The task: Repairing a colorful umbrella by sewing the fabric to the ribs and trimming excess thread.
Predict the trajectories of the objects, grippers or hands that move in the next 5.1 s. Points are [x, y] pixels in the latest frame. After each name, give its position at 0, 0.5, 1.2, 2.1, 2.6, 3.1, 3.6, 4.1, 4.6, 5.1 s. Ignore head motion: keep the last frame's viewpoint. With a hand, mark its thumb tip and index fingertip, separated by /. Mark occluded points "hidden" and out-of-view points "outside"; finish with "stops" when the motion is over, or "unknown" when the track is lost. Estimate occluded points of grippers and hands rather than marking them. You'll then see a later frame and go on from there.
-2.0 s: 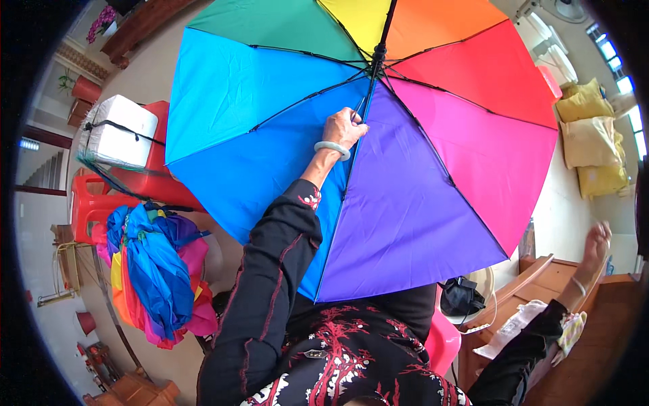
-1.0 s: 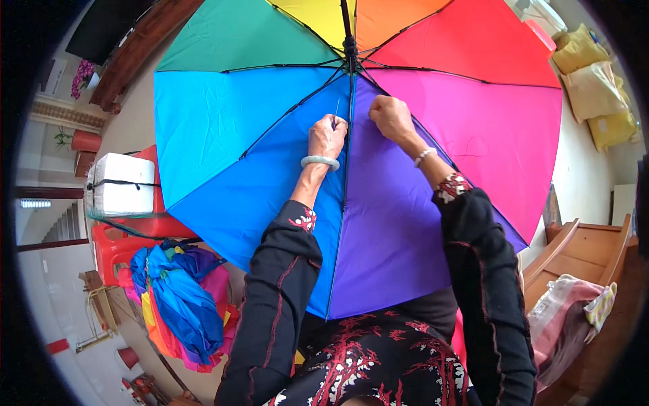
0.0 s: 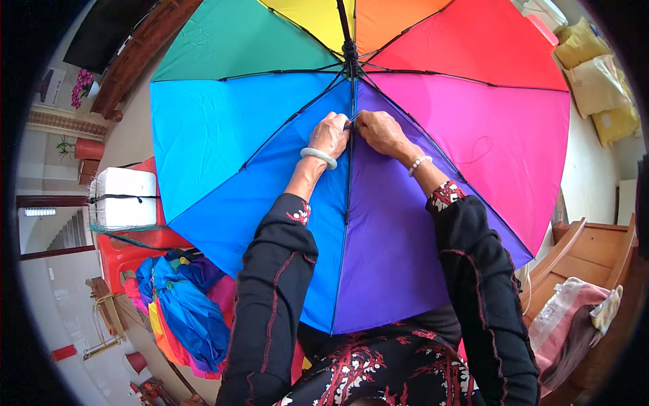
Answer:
small thread snips: [349, 122] [337, 121] [329, 124] [336, 121] [340, 119] [343, 119] [341, 118] [341, 119] [353, 124] [324, 106]
sewing needle with thread: [356, 120] [360, 135] [355, 137] [352, 136] [362, 124] [358, 129] [533, 67] [484, 87] [429, 112] [376, 140]
left hand: [344, 129]/[342, 126] [335, 131]/[333, 129] [333, 132]/[332, 130] [341, 131]/[340, 129] [345, 130]/[342, 129] [348, 130]/[344, 128] [359, 132]/[344, 124] [351, 138]/[339, 132] [351, 133]/[348, 126] [341, 111]/[341, 113]
right hand: [362, 127]/[363, 127] [366, 140]/[371, 133] [360, 141]/[367, 133] [360, 142]/[365, 127] [366, 125]/[368, 123] [365, 128]/[362, 133] [557, 79]/[543, 69] unknown

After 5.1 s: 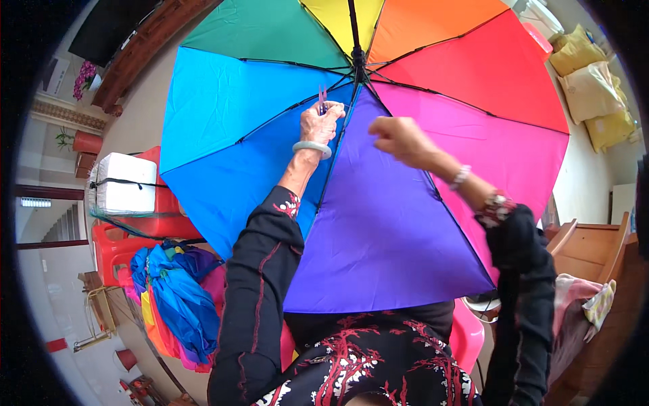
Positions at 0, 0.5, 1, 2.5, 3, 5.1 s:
small thread snips: [322, 101] [322, 111] [328, 109] [354, 122] [312, 112] hidden
sewing needle with thread: [371, 133] [357, 118] [544, 125] [470, 102] [380, 122] hidden
left hand: [339, 106]/[338, 109] [334, 115]/[332, 117] [340, 117]/[337, 121] [348, 129]/[346, 123] [335, 115]/[335, 117] [350, 122]/[347, 118]
right hand: [380, 140]/[379, 132] [367, 107]/[364, 110] [549, 114]/[544, 113] [471, 103]/[477, 105] [389, 128]/[388, 129] [633, 163]/[629, 159]

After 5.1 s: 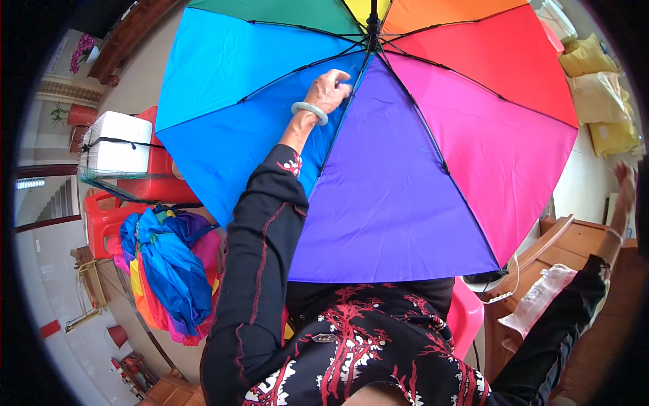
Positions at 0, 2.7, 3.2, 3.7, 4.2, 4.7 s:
rainbow umbrella: [368, 75] [363, 68] [359, 64] stops
small thread snips: hidden [353, 90] [357, 85] [350, 84] [339, 87] [335, 89]
sewing needle with thread: hidden [602, 179] [544, 158] [417, 74] [366, 79] [351, 86]
left hand: [362, 86]/[359, 82] [356, 96]/[344, 98] [360, 98]/[351, 97] [357, 95]/[347, 94] [351, 99]/[342, 90] [346, 96]/[341, 89]

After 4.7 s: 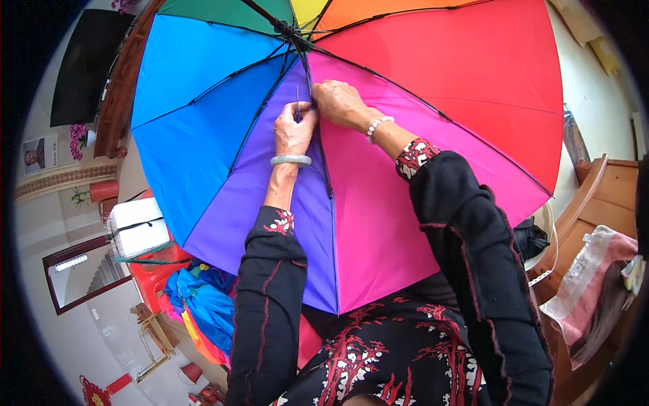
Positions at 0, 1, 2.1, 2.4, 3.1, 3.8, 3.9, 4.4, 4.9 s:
small thread snips: [297, 109] [290, 105] [301, 103] [300, 106] [314, 97] [305, 103] [308, 104] [308, 105] [316, 100]
sewing needle with thread: [313, 98] [325, 95] [317, 99] [320, 100] hidden [386, 90] [359, 90] [333, 96] [323, 97]
left hand: [311, 112]/[305, 105] [295, 109]/[293, 108] [308, 105]/[305, 102] [315, 108]/[306, 106] [322, 108]/[315, 110] [315, 102]/[313, 106] stops

